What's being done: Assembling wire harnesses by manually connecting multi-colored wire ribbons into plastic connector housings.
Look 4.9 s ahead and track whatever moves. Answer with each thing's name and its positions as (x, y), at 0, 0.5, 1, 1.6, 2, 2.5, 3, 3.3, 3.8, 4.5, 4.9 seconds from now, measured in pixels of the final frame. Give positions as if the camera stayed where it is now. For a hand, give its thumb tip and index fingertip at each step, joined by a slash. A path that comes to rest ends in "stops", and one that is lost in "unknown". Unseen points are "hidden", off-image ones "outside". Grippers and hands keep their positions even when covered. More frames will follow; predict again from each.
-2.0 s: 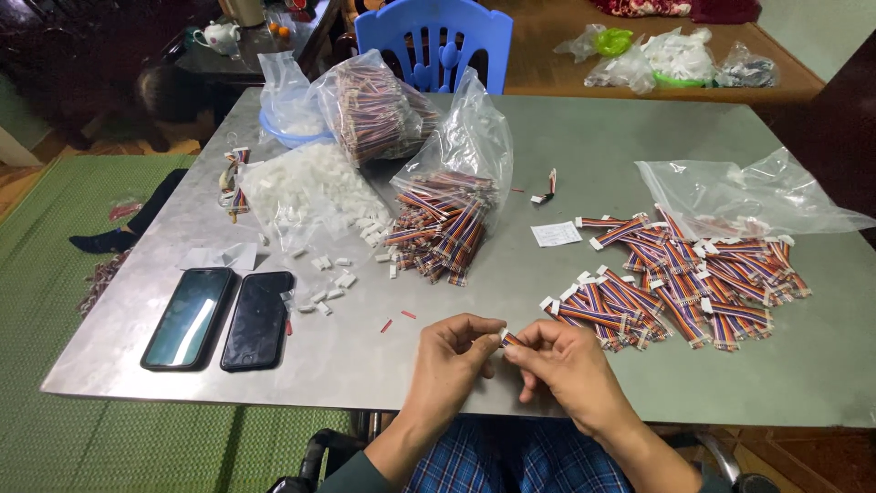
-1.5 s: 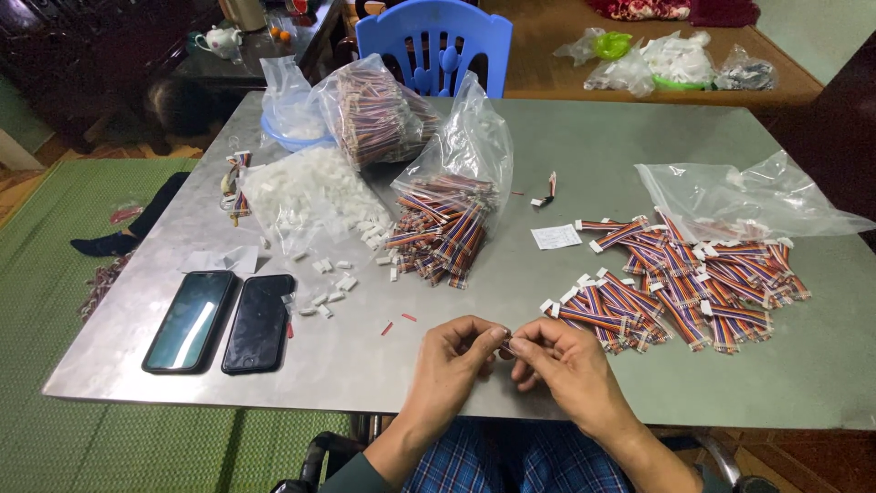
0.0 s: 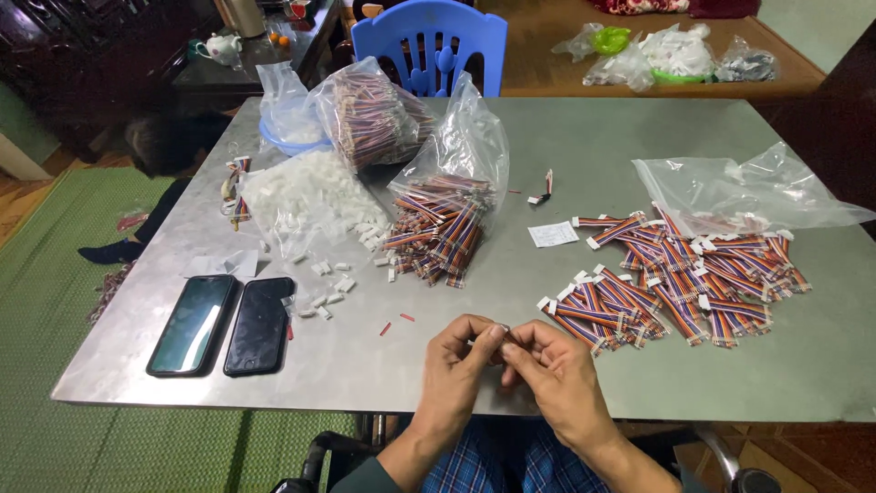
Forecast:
multicolored wire ribbon with white connector: (508, 342) (512, 362) (518, 363) (524, 366) (518, 365) (515, 368) (518, 368) (517, 375) (523, 376) (528, 375) (527, 367)
left hand: (499, 329)/(503, 342) (488, 322)/(489, 348) (497, 322)/(493, 344) (498, 319)/(491, 342) (509, 336)/(512, 320) (508, 339)/(510, 323) (510, 341)/(512, 326) (513, 345)/(516, 329) (514, 346)/(517, 330) (512, 347)/(506, 339) (511, 340)/(504, 331)
right hand: (502, 345)/(500, 356) (492, 356)/(503, 364) (511, 364)/(512, 385) (519, 351)/(520, 367) (515, 352)/(514, 361) (517, 351)/(513, 361) (520, 351)/(521, 349) (519, 359)/(523, 330) (518, 352)/(528, 320) (518, 348)/(530, 315) (515, 352)/(515, 349)

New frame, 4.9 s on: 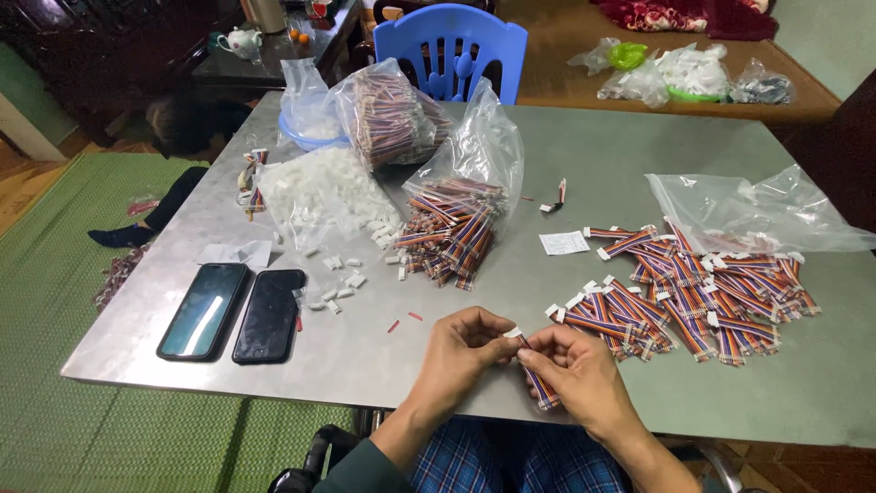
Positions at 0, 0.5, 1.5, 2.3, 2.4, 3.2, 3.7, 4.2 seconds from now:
multicolored wire ribbon with white connector: (532, 370) (528, 366) (611, 295) (538, 381) (536, 378) (533, 378) (534, 378) (541, 369)
left hand: (519, 342)/(512, 333) (513, 328)/(505, 345) (628, 439)/(620, 412) (520, 352)/(525, 366) (517, 347)/(520, 366) (522, 361)/(520, 338) (526, 368)/(523, 330) (537, 394)/(533, 347)
right hand: (522, 355)/(522, 352) (513, 360)/(510, 361) (594, 309)/(598, 295) (543, 358)/(533, 350) (552, 350)/(531, 351) (539, 375)/(538, 373) (537, 382)/(540, 363) (542, 376)/(548, 350)

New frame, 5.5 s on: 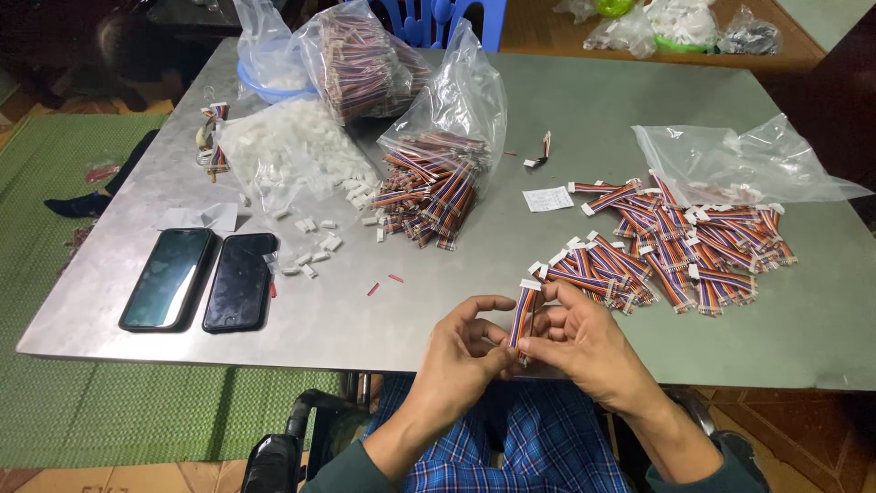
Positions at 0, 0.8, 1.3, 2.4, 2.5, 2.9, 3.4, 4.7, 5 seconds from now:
multicolored wire ribbon with white connector: (523, 320) (519, 321) (527, 342) (524, 364) (525, 362) (522, 366) (532, 358) (511, 346) (508, 346)
left hand: (521, 344)/(516, 307) (517, 346)/(512, 305) (517, 347)/(515, 300) (509, 335)/(514, 318) (509, 335)/(514, 317) (512, 336)/(515, 318) (509, 328)/(513, 314) (503, 317)/(505, 305) (501, 312)/(504, 300)
right hand: (519, 344)/(522, 310) (516, 339)/(525, 317) (525, 333)/(531, 293) (517, 344)/(515, 304) (518, 343)/(518, 301) (517, 340)/(511, 317) (514, 337)/(519, 338) (500, 355)/(504, 352) (496, 361)/(525, 369)

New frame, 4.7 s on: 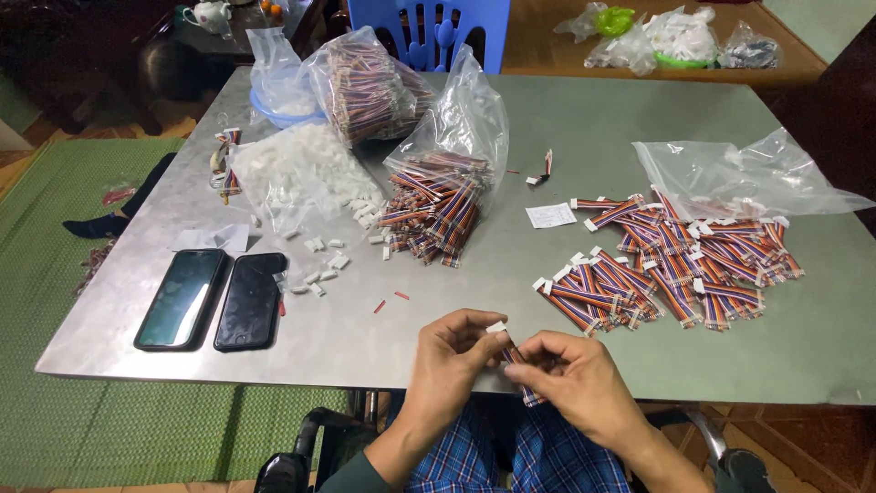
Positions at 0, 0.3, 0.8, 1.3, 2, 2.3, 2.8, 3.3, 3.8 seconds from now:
multicolored wire ribbon with white connector: (516, 363) (512, 363) (520, 341) (526, 349) (525, 363) (507, 358) (514, 354) (508, 350) (518, 350)
left hand: (507, 334)/(509, 322) (505, 330)/(508, 317) (519, 357)/(513, 320) (527, 368)/(521, 331) (519, 335)/(517, 331) (497, 318)/(496, 341) (504, 337)/(506, 307) (497, 330)/(495, 303) (502, 331)/(500, 307)
right hand: (505, 372)/(509, 370) (501, 378)/(530, 386) (519, 344)/(519, 359) (523, 341)/(531, 352) (512, 345)/(511, 361) (500, 365)/(511, 383) (507, 364)/(517, 378) (531, 345)/(513, 355) (515, 360)/(518, 369)

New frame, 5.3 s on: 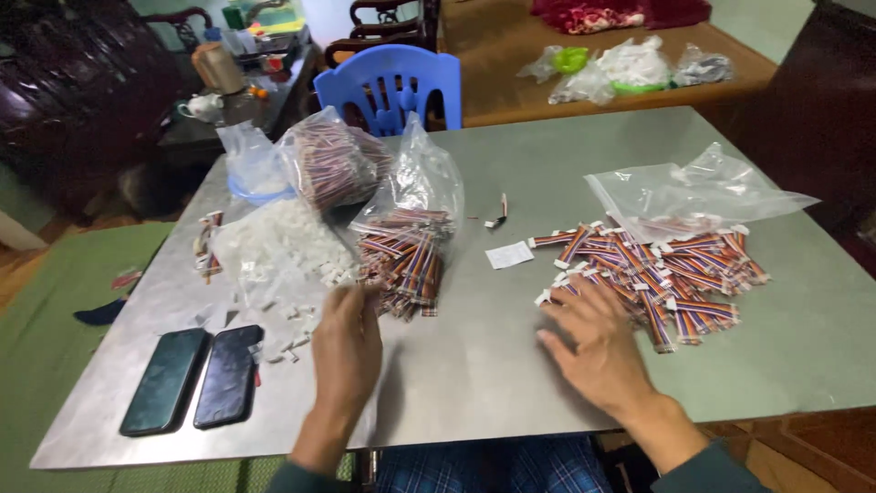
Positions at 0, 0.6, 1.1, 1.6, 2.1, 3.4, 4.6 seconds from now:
multicolored wire ribbon: (372, 290) (480, 348) (462, 343) (474, 351) (479, 361) (479, 409) (481, 355)
left hand: (373, 298)/(383, 290) (460, 375)/(451, 374) (464, 370)/(462, 376) (469, 376)/(471, 395) (479, 389)/(481, 401) (470, 374)/(458, 386) (407, 344)/(352, 309)
right hand: (539, 336)/(541, 307) (462, 353)/(465, 359) (461, 364)/(458, 362) (466, 366)/(470, 372) (469, 363)/(482, 376) (470, 395)/(479, 403) (476, 353)/(474, 361)

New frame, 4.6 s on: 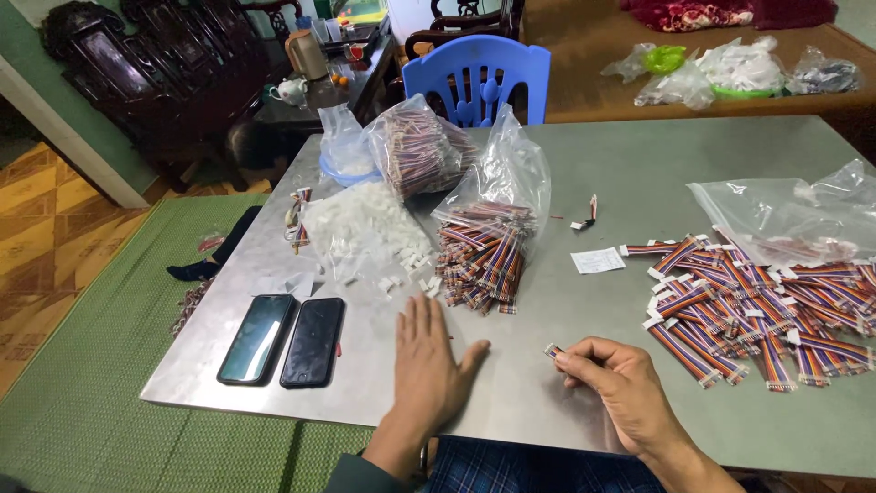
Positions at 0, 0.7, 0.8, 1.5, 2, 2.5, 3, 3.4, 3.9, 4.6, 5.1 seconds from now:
white plastic connector housing: hidden (450, 349) (452, 348) (532, 341) (538, 347) (542, 352) (538, 352) (540, 355) (547, 360) stops
small bunch of white connector housings: (426, 292) (465, 336) (466, 335) (459, 339) stops
left hand: (486, 338)/(433, 295) (459, 357)/(469, 345) (470, 355)/(471, 348) (527, 340)/(536, 339) (535, 344)/(543, 336) (536, 348)/(547, 342) (534, 348)/(543, 343) (537, 350)/(546, 345) (536, 364)/(551, 347) stops
right hand: (559, 358)/(556, 366) (563, 355)/(562, 362) (562, 355)/(561, 361) (557, 352)/(552, 359) (552, 357)/(546, 365) (555, 360)/(551, 368) (554, 359)/(548, 363) (554, 359)/(557, 375) (559, 365)/(565, 382) (553, 368)/(560, 382) (550, 374)/(560, 383)

